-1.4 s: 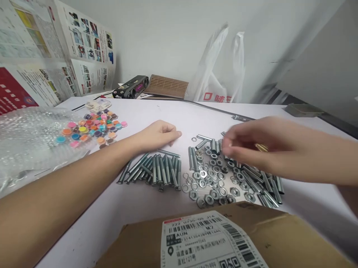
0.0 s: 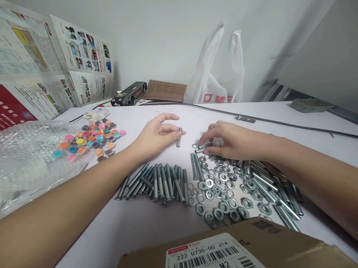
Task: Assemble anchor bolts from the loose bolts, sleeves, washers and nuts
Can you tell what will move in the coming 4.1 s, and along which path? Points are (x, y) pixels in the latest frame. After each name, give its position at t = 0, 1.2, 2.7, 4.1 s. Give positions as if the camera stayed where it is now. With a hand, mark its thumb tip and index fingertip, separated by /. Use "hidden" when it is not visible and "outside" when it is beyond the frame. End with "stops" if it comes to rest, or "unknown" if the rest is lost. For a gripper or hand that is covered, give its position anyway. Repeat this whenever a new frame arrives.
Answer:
silver tube sleeve: (205, 146) (190, 131) (182, 144) (181, 144)
left hand: (185, 133)/(178, 121) (186, 149)/(184, 143) (189, 140)/(188, 141) (189, 142)/(187, 144)
right hand: (206, 151)/(199, 147) (193, 133)/(190, 132) (205, 170)/(214, 168) (206, 163)/(222, 167)

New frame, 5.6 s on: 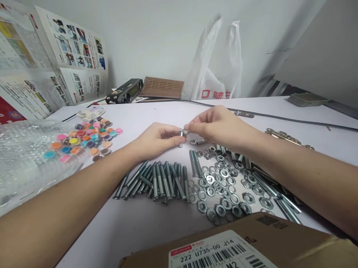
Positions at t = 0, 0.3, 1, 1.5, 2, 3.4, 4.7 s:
silver bolt: (181, 136) (181, 136) (180, 135) (177, 133) (162, 118) (175, 129) (177, 131)
flat silver washer: (186, 128) (184, 132) (180, 137) (177, 131) hidden (175, 130) (177, 131)
left hand: (189, 141)/(189, 141) (190, 142)/(188, 142) (190, 141)/(185, 141) (186, 136)/(183, 136) (166, 124)/(169, 122) (181, 135)/(179, 138) (186, 136)/(183, 132)
right hand: (184, 132)/(193, 137) (182, 129)/(191, 137) (209, 160)/(228, 160) (190, 161)/(201, 168) (161, 144)/(162, 144) (176, 140)/(182, 144) (198, 190)/(213, 188)

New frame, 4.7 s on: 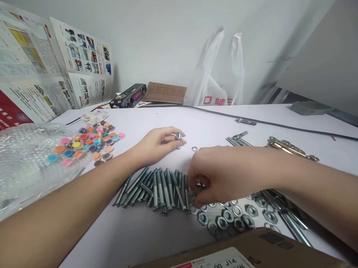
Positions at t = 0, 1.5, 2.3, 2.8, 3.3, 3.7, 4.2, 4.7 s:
left hand: (187, 143)/(185, 138) (187, 149)/(185, 146) (186, 150)/(185, 146) (188, 148)/(185, 146) (188, 148)/(185, 146) (187, 149)/(185, 147) stops
right hand: (199, 200)/(215, 199) (205, 154)/(213, 156) (208, 151)/(219, 148) (302, 199)/outside (233, 155)/(268, 161) (228, 150)/(260, 156) (215, 164)/(217, 169) (192, 180)/(213, 190)

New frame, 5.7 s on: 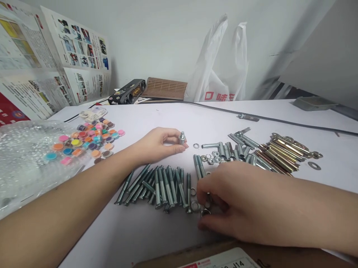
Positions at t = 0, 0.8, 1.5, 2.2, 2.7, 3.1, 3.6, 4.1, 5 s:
silver bolt: (182, 138) (182, 139) (182, 139) (183, 140) (183, 143) (183, 142) (183, 140) (184, 141) (187, 146)
flat silver washer: (182, 140) (182, 141) (182, 141) (183, 141) (184, 144) (184, 143) (183, 141) (184, 143) (187, 147)
silver hex nut: (206, 214) (212, 217) (211, 175) (186, 131) (183, 136) (182, 137) (184, 136) (184, 138) (188, 145)
left hand: (191, 148)/(186, 146) (190, 149)/(187, 146) (188, 150)/(186, 146) (189, 151)/(189, 150) (188, 151)/(185, 153) (187, 152)/(184, 154) (189, 152)/(180, 157) (188, 152)/(187, 153) (190, 154)/(190, 154)
right hand: (204, 218)/(218, 217) (225, 221)/(220, 215) (207, 176)/(228, 191) (192, 138)/(186, 134) (188, 140)/(180, 143) (188, 140)/(180, 141) (184, 150)/(180, 131) (194, 124)/(200, 148) (192, 138)/(191, 135)

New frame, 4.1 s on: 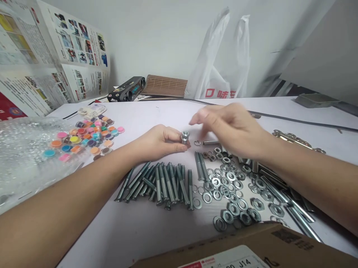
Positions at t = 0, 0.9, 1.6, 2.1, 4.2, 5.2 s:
silver bolt: (185, 138) (189, 143) (206, 114) hidden (264, 116) hidden
flat silver washer: (185, 140) (189, 144) (213, 111) hidden hidden hidden
silver hex nut: (185, 135) (190, 141) hidden hidden hidden hidden
left hand: (190, 149)/(188, 150) (191, 151)/(191, 152) (185, 127)/(185, 141) (186, 133)/(180, 149) (185, 136)/(180, 150) (186, 136)/(180, 150)
right hand: (196, 120)/(201, 145) (193, 134)/(192, 132) (211, 110)/(217, 121) unknown

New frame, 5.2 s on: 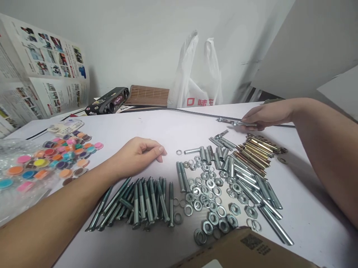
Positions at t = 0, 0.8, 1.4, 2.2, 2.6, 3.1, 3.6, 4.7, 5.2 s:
silver bolt: hidden hidden hidden hidden (162, 195) (162, 157) (165, 147) (167, 151) (169, 151)
silver tube sleeve: hidden hidden hidden hidden hidden hidden hidden (208, 144) (178, 149)
left hand: (167, 148)/(163, 162) (166, 148)/(162, 162) (167, 149)/(163, 162) (167, 151)/(165, 160) (169, 153)/(167, 160) (162, 143)/(168, 158) (172, 146)/(169, 147) (173, 158)/(165, 158) (173, 160)/(166, 158)

